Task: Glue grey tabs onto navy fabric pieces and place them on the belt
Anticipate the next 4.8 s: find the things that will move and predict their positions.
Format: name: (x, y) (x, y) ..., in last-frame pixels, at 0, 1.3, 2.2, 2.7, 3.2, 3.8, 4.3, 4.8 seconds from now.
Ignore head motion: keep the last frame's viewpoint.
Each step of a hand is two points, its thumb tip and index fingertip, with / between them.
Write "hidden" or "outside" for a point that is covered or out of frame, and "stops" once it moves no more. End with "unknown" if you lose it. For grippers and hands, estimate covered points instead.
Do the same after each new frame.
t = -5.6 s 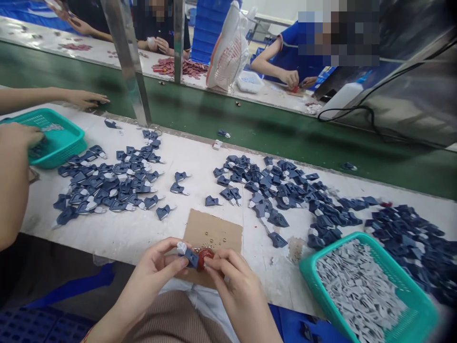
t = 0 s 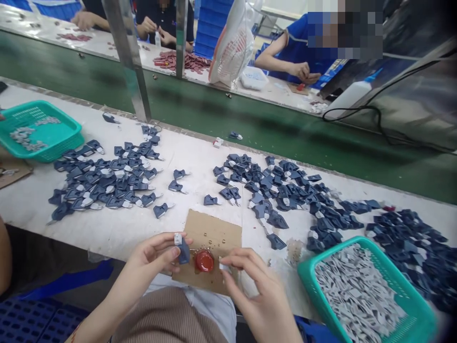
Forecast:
navy piece with grey tip: (181, 249) (195, 259) (212, 255) (213, 111) (104, 96) stops
navy piece with grey tip: (235, 135) (235, 135) (235, 135) (235, 135) (224, 120) (210, 101) (252, 146) (207, 220)
left hand: (182, 246)/(186, 236) (199, 260)/(194, 254) (222, 273)/(220, 240) (207, 130)/(204, 126) (188, 109)/(188, 119) (191, 107)/(179, 103) (209, 157)/(198, 155) (197, 219)/(196, 218)
right hand: (229, 268)/(223, 267) (219, 262)/(217, 259) (219, 266)/(223, 265) unknown

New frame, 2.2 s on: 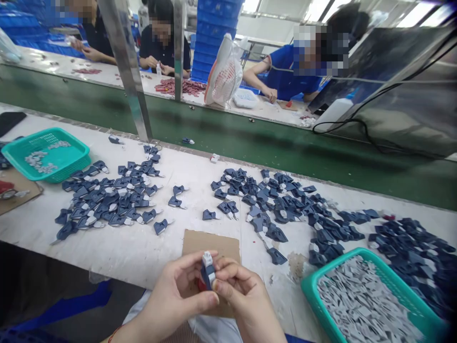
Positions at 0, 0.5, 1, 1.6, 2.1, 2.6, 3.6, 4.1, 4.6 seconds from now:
navy piece with grey tip: (208, 270) (200, 141) (111, 125) stops
navy piece with grey tip: (188, 141) (188, 141) (191, 134) (195, 127) (222, 171) (201, 235) (186, 267) (182, 273) (186, 271)
small grey tab: hidden hidden hidden hidden hidden hidden (222, 286) (204, 282) (206, 280)
left hand: (219, 288)/(217, 255) (203, 148)/(200, 144) (186, 130)/(186, 139) (188, 129)/(178, 126) (204, 175)/(195, 172) (195, 234)/(194, 233) (187, 265)/(191, 260) (188, 274)/(188, 273) (190, 273)/(191, 265)

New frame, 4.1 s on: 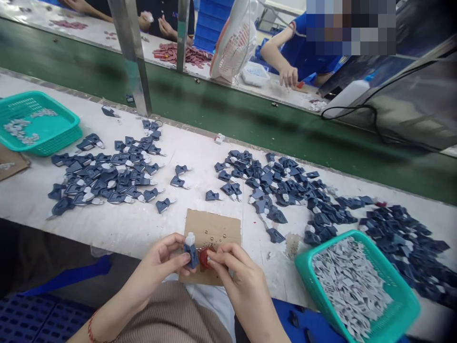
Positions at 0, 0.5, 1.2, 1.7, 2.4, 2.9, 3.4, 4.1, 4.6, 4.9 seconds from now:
navy piece with grey tip: (191, 251) (194, 248) (212, 256) (227, 258) (250, 260) (245, 164) (221, 110) (273, 106) stops
navy piece with grey tip: hidden hidden hidden hidden hidden hidden hidden (251, 156) (252, 160) (232, 211)
small grey tab: (209, 258) (211, 257) (231, 261) (229, 261) (235, 266) hidden hidden hidden hidden hidden
left hand: (195, 251)/(194, 250) (196, 250)/(196, 243) (212, 261)/(205, 252) (226, 264)/(217, 255) (236, 270)/(236, 245) (219, 176)/(215, 172) (212, 117)/(208, 114) (258, 160)/(252, 159) (263, 169)/(250, 159) (242, 223)/(231, 209)
right hand: (214, 259)/(206, 265) (216, 260)/(206, 264) (231, 259)/(228, 256) (231, 263)/(228, 259) (236, 267)/(238, 263) unknown

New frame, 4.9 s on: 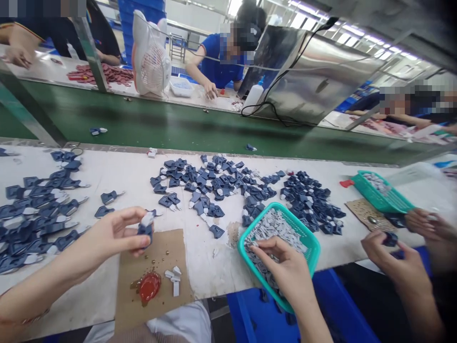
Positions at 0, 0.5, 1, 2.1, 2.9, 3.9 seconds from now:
navy piece with grey tip: (146, 227) (123, 273) (97, 272) (103, 291) (111, 287) (133, 279)
small grey tab: (253, 245) (249, 253) (251, 247) (140, 291) (140, 289) (144, 278)
left hand: (153, 236)/(149, 224) (130, 270)/(128, 259) (110, 271)/(110, 261) (111, 297)/(115, 284) (118, 288)/(125, 274) (143, 282)/(141, 273)
right hand: (253, 244)/(258, 249) (251, 256)/(246, 255) (250, 253)/(250, 248) (148, 288)/(138, 289) (148, 285)/(137, 288) (145, 278)/(143, 277)

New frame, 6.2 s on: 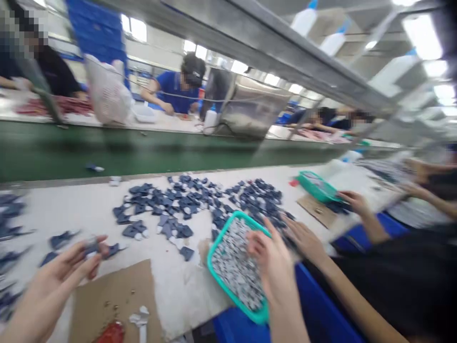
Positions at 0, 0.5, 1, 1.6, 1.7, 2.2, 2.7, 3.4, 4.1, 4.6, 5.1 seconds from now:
navy piece with grey tip: hidden (107, 161) (75, 167) (75, 167) (75, 167) (75, 167) (75, 167) (75, 167) hidden hidden hidden
navy piece with grey tip: (95, 169) (95, 169) (86, 172) (74, 178) (73, 197) (43, 282) (58, 318) (61, 313) (42, 331) (49, 329) (57, 328)
small grey tab: hidden hidden hidden hidden hidden hidden (169, 288) (159, 296) (94, 342) (92, 341) (104, 317)

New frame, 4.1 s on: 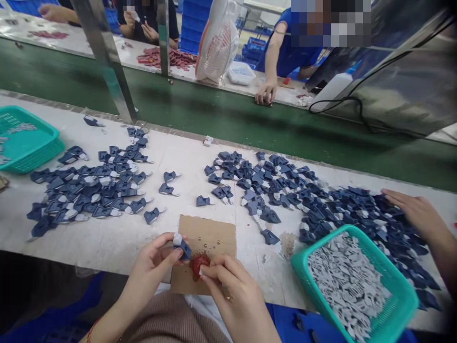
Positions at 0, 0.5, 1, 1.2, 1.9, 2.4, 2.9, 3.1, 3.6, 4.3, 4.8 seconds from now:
navy piece with grey tip: (182, 246) (187, 248) (195, 251) (202, 255) (203, 262) (148, 190) (152, 187) stops
navy piece with grey tip: (204, 201) (204, 201) (204, 201) (204, 201) (204, 201) (204, 201) (204, 201) (204, 201) (197, 201) (192, 240) (186, 245)
small grey tab: (201, 272) (200, 270) (217, 262) (214, 260) (204, 271) hidden hidden hidden hidden hidden hidden
small grey tab: hidden hidden hidden hidden hidden hidden hidden hidden hidden (248, 267) (228, 269)
left hand: (184, 245)/(188, 239) (187, 246)/(191, 238) (197, 253)/(197, 243) (205, 257)/(204, 249) (216, 277)/(216, 248) (156, 194)/(154, 182) (163, 186)/(160, 175) (189, 189)/(187, 181) (204, 205)/(204, 201) (195, 238)/(195, 231) (188, 244)/(187, 235)
right hand: (208, 270)/(200, 277) (209, 268)/(202, 279) (218, 264)/(213, 265) (217, 264)/(213, 260) (214, 271)/(211, 270) (331, 271)/(318, 263) (322, 266)/(308, 262) (317, 268)/(310, 267) (331, 277)/(324, 270) (255, 275)/(247, 265) (237, 273)/(230, 269)

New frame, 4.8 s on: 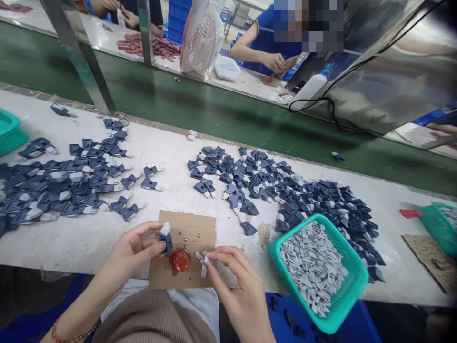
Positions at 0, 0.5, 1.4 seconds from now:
small grey tab: (206, 259) (180, 261) (179, 258)
left hand: (167, 237)/(167, 229) (160, 240)/(160, 234) (164, 242)/(166, 238)
right hand: (214, 262)/(209, 259) (188, 261)/(180, 266) (187, 261)/(180, 270)

